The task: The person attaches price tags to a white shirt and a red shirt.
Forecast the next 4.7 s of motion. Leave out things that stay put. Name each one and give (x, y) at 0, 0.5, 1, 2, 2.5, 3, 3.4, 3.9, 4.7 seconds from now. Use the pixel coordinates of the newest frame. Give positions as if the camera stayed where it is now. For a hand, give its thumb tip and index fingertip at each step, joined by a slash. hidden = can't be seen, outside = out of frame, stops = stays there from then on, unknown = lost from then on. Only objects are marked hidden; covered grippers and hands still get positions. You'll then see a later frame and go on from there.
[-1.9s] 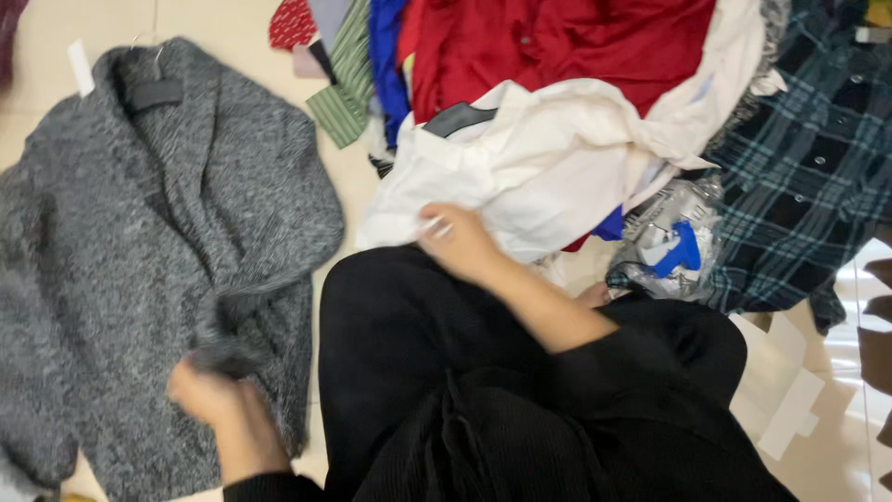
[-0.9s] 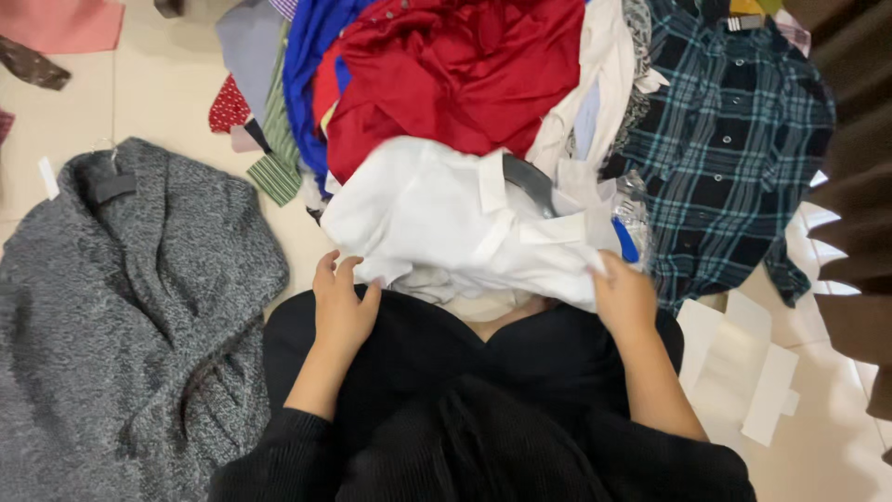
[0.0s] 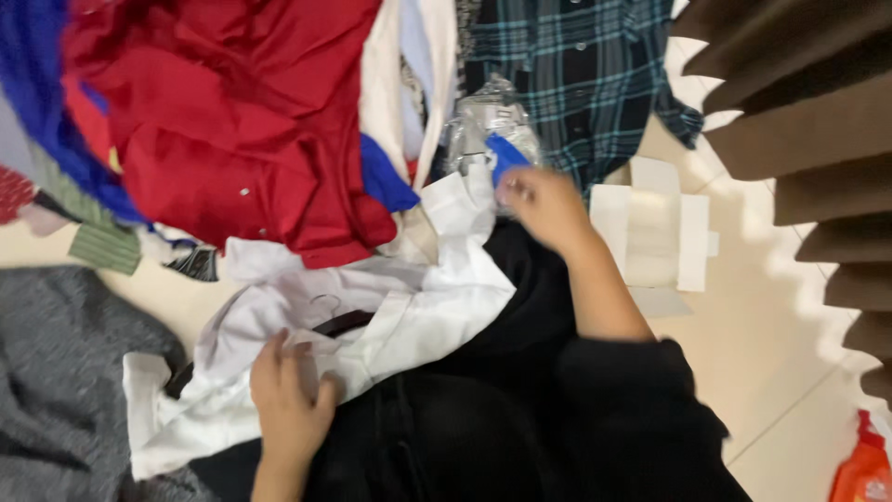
white shirt on a black hanger: (334, 335) (342, 302) (341, 300) (338, 303) (334, 301) (321, 326) (293, 340) stops
blue tagging gun: (506, 156) (507, 155) (507, 155) (502, 157) (493, 156) (568, 125) (424, 303) (391, 339) (440, 327)
black-and-white striped price tag: hidden hidden hidden (519, 155) (510, 147) (599, 136) (436, 291) (384, 346) (373, 358)
left hand: (327, 378)/(306, 347) (353, 340)/(343, 322) (351, 340)/(342, 322) (349, 343)/(341, 323) (348, 342)/(341, 322) (349, 350)/(339, 330) (390, 365)/(372, 323) (358, 365)/(349, 366) (358, 361)/(346, 341)
right hand: (504, 192)/(499, 189) (462, 160)/(473, 166) (461, 164)/(465, 171) (528, 168)/(535, 177) (488, 168)/(521, 167) (576, 121)/(625, 129) (419, 290)/(439, 289) (393, 348)/(405, 328) (438, 308)/(441, 298)

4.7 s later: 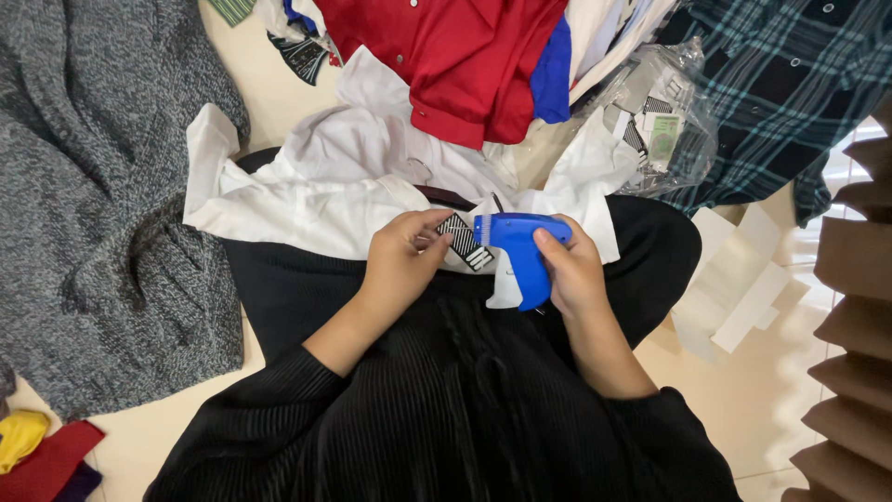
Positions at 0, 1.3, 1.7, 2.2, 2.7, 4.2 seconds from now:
white shirt on a black hanger: (397, 181) (401, 182) (402, 183) (399, 186) (395, 197) (389, 198)
blue tagging gun: (523, 251) (528, 269) (531, 263) (526, 261) (518, 268) (494, 273)
black-and-white striped price tag: (464, 243) (483, 275) (493, 267) (490, 263) (479, 276) (453, 289)
left hand: (448, 237)/(448, 212) (461, 232)/(461, 227) (420, 201)/(407, 201) (415, 257)/(436, 223) (425, 265)/(426, 256) (412, 269)/(427, 234)
right hand: (538, 232)/(543, 225) (509, 286)/(501, 245) (521, 277)/(512, 248) (516, 270)/(508, 246) (512, 284)/(507, 255) (481, 299)/(483, 278)

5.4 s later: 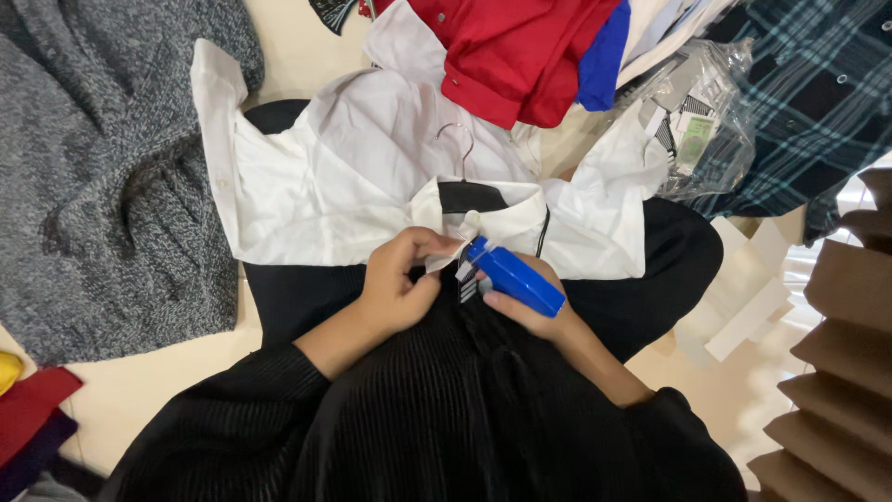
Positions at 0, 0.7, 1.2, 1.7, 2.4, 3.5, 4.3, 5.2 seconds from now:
blue tagging gun: (516, 276) (592, 266) (656, 276) (609, 288) (602, 289) (596, 264) (529, 261) (494, 253)
black-and-white striped price tag: (467, 278) (551, 265) (607, 276) (561, 293) (554, 291) (553, 264) (492, 283) (448, 263)
left hand: (436, 269)/(440, 248) (434, 218)/(436, 184) (457, 240)/(444, 212) (455, 268)/(457, 264) (455, 246)/(460, 253) (423, 251)/(431, 232) (434, 226)/(442, 226) (428, 250)/(431, 231)
right hand: (483, 296)/(481, 280) (554, 286)/(561, 265) (611, 295)/(616, 269) (558, 308)/(567, 285) (546, 317)/(549, 290) (554, 280)/(558, 257) (499, 289)/(497, 276) (463, 263)/(462, 257)

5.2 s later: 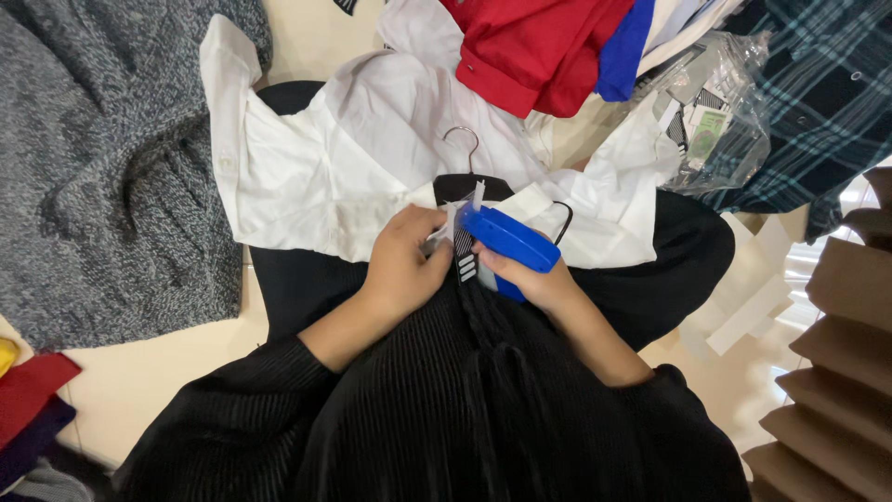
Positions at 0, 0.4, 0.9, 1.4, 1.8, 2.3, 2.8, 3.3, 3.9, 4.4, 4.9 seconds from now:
white shirt on a black hanger: (432, 156) (434, 156) (431, 154) (450, 168) (444, 173) (472, 191) (465, 243) (464, 236) (467, 237) (474, 246) (477, 248)
blue tagging gun: (510, 245) (508, 248) (640, 257) (690, 127) (684, 139) stops
black-and-white striped price tag: (464, 255) (461, 258) (438, 228) (438, 247) (440, 255) hidden hidden hidden hidden hidden hidden
left hand: (446, 241)/(450, 222) (457, 237)/(447, 222) (438, 212)/(437, 200) (453, 247)/(445, 236) (428, 226)/(408, 194) (444, 266)/(471, 235) (461, 325)/(471, 295) (475, 314)/(479, 282) (476, 331)/(471, 320) (466, 338)/(466, 343) (475, 347)/(464, 351)
right hand: (482, 255)/(479, 249) (480, 262)/(484, 255) (605, 248)/(605, 219) (702, 142)/(689, 146) (621, 165)/(625, 150) (544, 285)/(541, 299) (495, 317)/(494, 307) (492, 296)/(495, 296) (491, 322)/(500, 324) (495, 361)/(491, 364) (488, 343)/(485, 340)

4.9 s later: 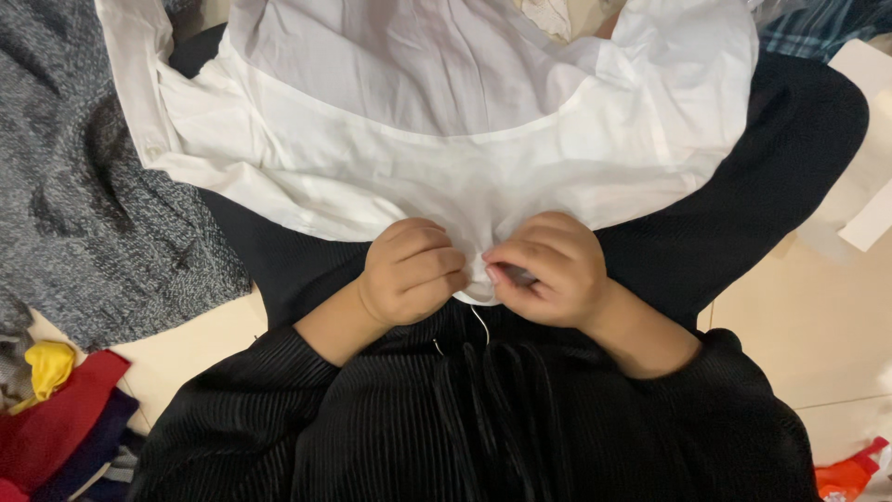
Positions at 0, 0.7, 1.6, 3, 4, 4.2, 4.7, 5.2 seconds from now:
white shirt on a black hanger: (449, 128) (449, 128) (433, 141) (460, 165) stops
left hand: (473, 269)/(464, 279) (478, 267)/(462, 273) (476, 262)/(469, 268) (484, 279)/(478, 283) (497, 273)/(470, 257) (493, 274)/(471, 266) (485, 261)/(478, 248) (491, 266)/(485, 247)
right hand: (490, 261)/(486, 257) (497, 255)/(495, 256) (510, 243)/(502, 242) (505, 250)/(507, 258) (494, 269)/(502, 260) stops

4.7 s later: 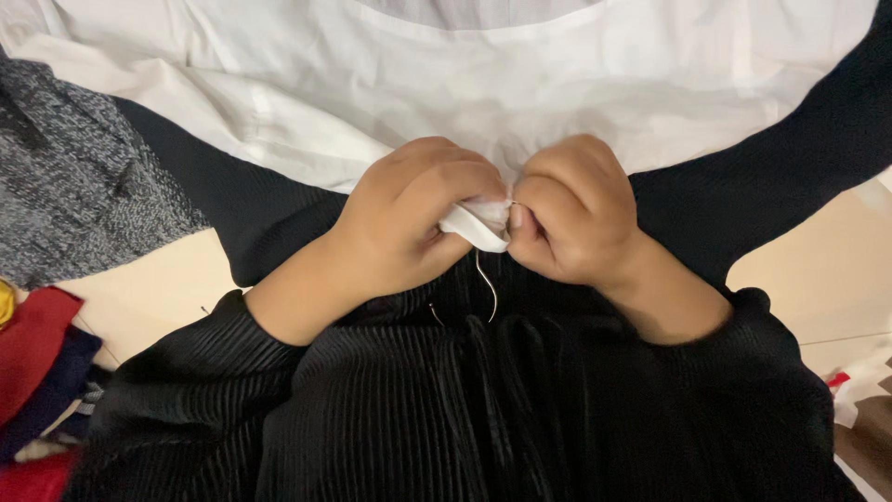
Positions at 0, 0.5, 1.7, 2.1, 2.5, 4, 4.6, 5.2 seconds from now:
white shirt on a black hanger: (460, 67) (468, 70) (456, 20) outside outside outside stops
black-and-white striped price tag: hidden hidden hidden (477, 189) (477, 189) (496, 150) (502, 158) (494, 156)
left hand: (503, 208)/(496, 191) (511, 216)/(507, 190) (392, 82)/(399, 13) (330, 84)/(331, 38) outside (484, 152)/(482, 127) (499, 159)/(509, 162) (507, 159)/(503, 174)
right hand: (516, 206)/(522, 203) (514, 210)/(528, 207) (569, 175)/(575, 136) (624, 73)/(634, 27) outside (551, 131)/(549, 142) (535, 143)/(531, 117) (521, 154)/(520, 123)

